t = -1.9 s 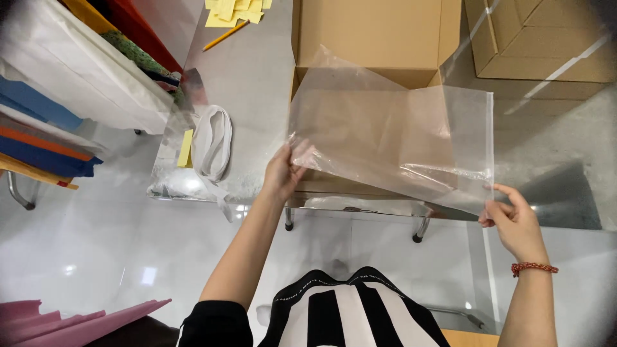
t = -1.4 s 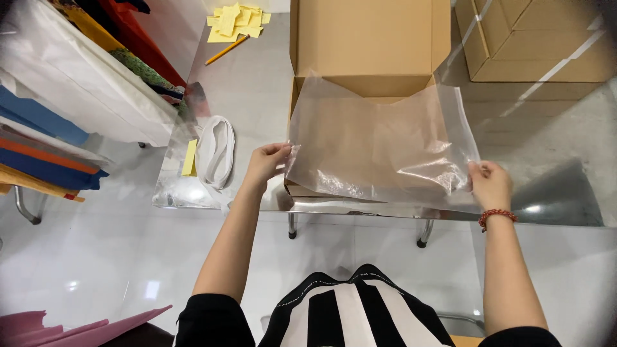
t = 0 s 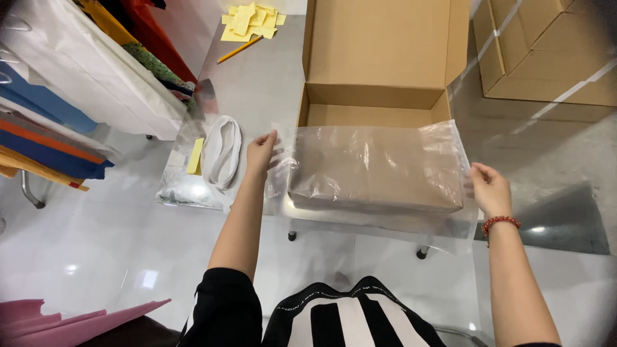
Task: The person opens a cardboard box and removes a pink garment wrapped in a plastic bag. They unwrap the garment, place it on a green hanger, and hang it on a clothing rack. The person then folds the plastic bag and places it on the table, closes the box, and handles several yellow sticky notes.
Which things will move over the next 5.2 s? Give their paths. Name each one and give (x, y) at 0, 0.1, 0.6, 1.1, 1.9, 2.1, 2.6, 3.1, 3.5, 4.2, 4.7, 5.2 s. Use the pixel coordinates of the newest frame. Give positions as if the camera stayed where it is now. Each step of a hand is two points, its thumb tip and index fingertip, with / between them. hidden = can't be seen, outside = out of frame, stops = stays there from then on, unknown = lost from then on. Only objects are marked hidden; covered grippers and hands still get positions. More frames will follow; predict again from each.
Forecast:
clear plastic bag: (374, 178) (375, 180) (371, 165) (384, 182) (376, 241) (371, 251) (369, 260) (360, 273) (367, 274) (386, 235) (372, 220) (369, 236)
left hand: (274, 131)/(274, 135) (279, 122)/(280, 130) (278, 94)/(279, 99) (276, 156)/(287, 173) (395, 339)/outside outside outside outside outside (337, 269)/(309, 258) (338, 242)/(309, 238) (309, 272)/(308, 267)
right hand: (471, 169)/(469, 165) (471, 158)/(467, 157) (478, 166)/(471, 168) (487, 194)/(473, 194) (433, 329)/(426, 323) outside outside (453, 300)/(454, 313) (489, 298)/(485, 306) (495, 296)/(488, 278) (456, 247)/(460, 236) (445, 240)/(443, 237)

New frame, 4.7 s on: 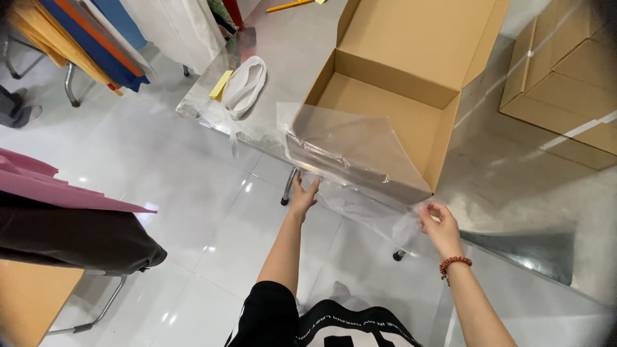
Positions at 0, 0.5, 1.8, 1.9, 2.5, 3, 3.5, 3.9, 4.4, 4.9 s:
clear plastic bag: (355, 169) (347, 178) (354, 219) (364, 239) (465, 216) (510, 203) (519, 206) (525, 204) (512, 208) (509, 207)
left hand: (319, 178)/(297, 173) (287, 192)/(287, 191) (255, 217)/(267, 196) (276, 228)/(297, 231) (426, 175)/(429, 136) (475, 171)/(471, 158) (480, 171)/(476, 156) (526, 184)/(539, 168) (527, 193)/(539, 181) (505, 164)/(504, 148)
right hand: (419, 208)/(427, 204) (411, 198)/(411, 199) (434, 227)/(459, 200) (441, 243)/(455, 223) (540, 259)/(546, 250) (594, 221)/(589, 228) (607, 232)/(591, 237) (594, 214)/outside (538, 184)/(542, 177) (573, 217)/(583, 208)

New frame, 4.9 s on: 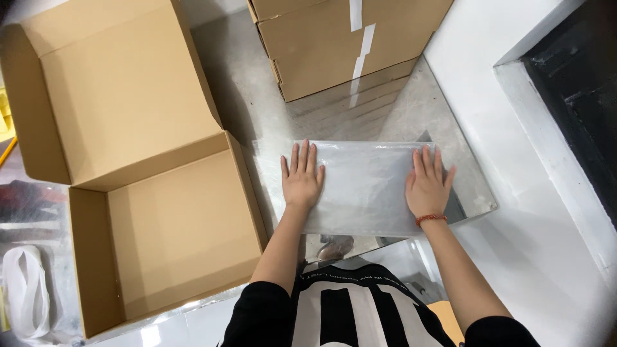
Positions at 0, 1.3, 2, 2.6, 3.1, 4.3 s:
plain cardboard box: (140, 178) (166, 183) (165, 171) (140, 189) (126, 201) outside
left hand: (324, 166)/(314, 146) (83, 270)/(46, 264) (68, 259)/(72, 250) (42, 233)/(59, 218) (18, 263)/(35, 237) outside
right hand: (411, 170)/(414, 151) (202, 85)/(229, 92) (185, 94)/(199, 99) (122, 136)/(167, 93) (221, 240)/(204, 233) (60, 117)/(65, 75)

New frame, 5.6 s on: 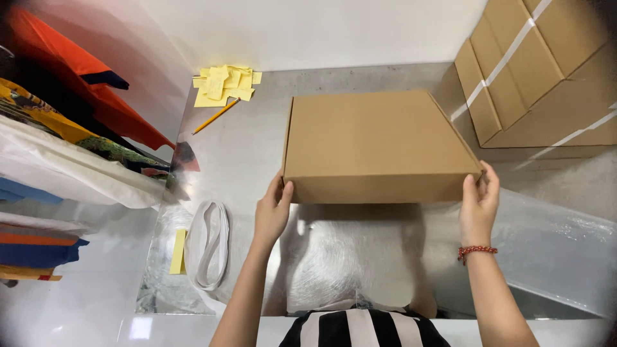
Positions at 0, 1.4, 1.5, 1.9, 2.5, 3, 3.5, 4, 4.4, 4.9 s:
clear plastic bag: (551, 251) (551, 251) (551, 251) (551, 251) (551, 251) (551, 251) (546, 248) (541, 248) (505, 232) (457, 225)
plain cardboard box: (376, 147) (311, 101) stops
left hand: (291, 182)/(282, 169) (246, 135)/(241, 135) (244, 132)/(241, 132) (245, 126)/(240, 127) (346, 216)/(343, 198) (349, 244)/(350, 225) (376, 246)/(373, 226) (489, 263)/(479, 247) (434, 232)/(434, 235) (436, 218)/(426, 219)
right hand: (469, 176)/(482, 162) (367, 121)/(380, 118) (366, 119)/(379, 116) (367, 118)/(379, 120) (373, 227)/(375, 207) (429, 254)/(427, 242) outside outside (549, 297)/(532, 277) (456, 268)/(444, 253)

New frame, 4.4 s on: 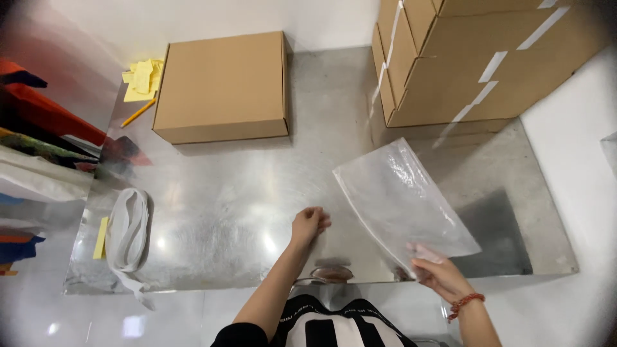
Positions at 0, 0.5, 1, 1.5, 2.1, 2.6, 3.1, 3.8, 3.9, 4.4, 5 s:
clear plastic bag: (403, 207) (356, 204) (338, 116) (342, 105) (333, 97) stops
plain cardboard box: (223, 88) (223, 88) (223, 88) (221, 83) (225, 87) (214, 88) (209, 87) (204, 86) (203, 85) (201, 91) (201, 91)
left hand: (319, 208)/(324, 211) (317, 195)/(317, 197) (296, 104)/(299, 101) (271, 115)/(272, 102) (280, 126)/(282, 103) (270, 128)/(272, 107) (267, 129)/(268, 108) (265, 128)/(265, 108) (266, 128)/(266, 108) (282, 106)/(275, 74) outside
right hand: (413, 260)/(409, 245) (328, 239)/(325, 226) (323, 151)/(327, 148) (315, 135)/(315, 138) (303, 125)/(306, 134) (290, 140)/(293, 141) (292, 144)/(295, 143) (294, 148)/(296, 147) (294, 148)/(296, 147) (342, 124)/(344, 121) outside

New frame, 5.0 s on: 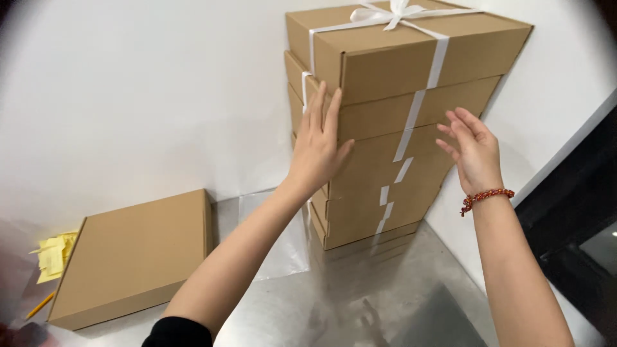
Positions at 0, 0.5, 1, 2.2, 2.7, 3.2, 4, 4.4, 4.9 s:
cardboard gift box with ribbon: (405, 50) (423, 40) (401, 59) outside outside outside stops
white gift ribbon: (397, 15) (432, 2) (418, 21) outside outside outside outside outside outside
left hand: (350, 142)/(339, 90) (355, 93)/(382, 17) (306, 97)/(326, 56) outside outside outside outside outside outside
right hand: (455, 124)/(458, 112) (509, 94)/(495, 91) (527, 99)/(483, 103) outside outside outside outside outside outside

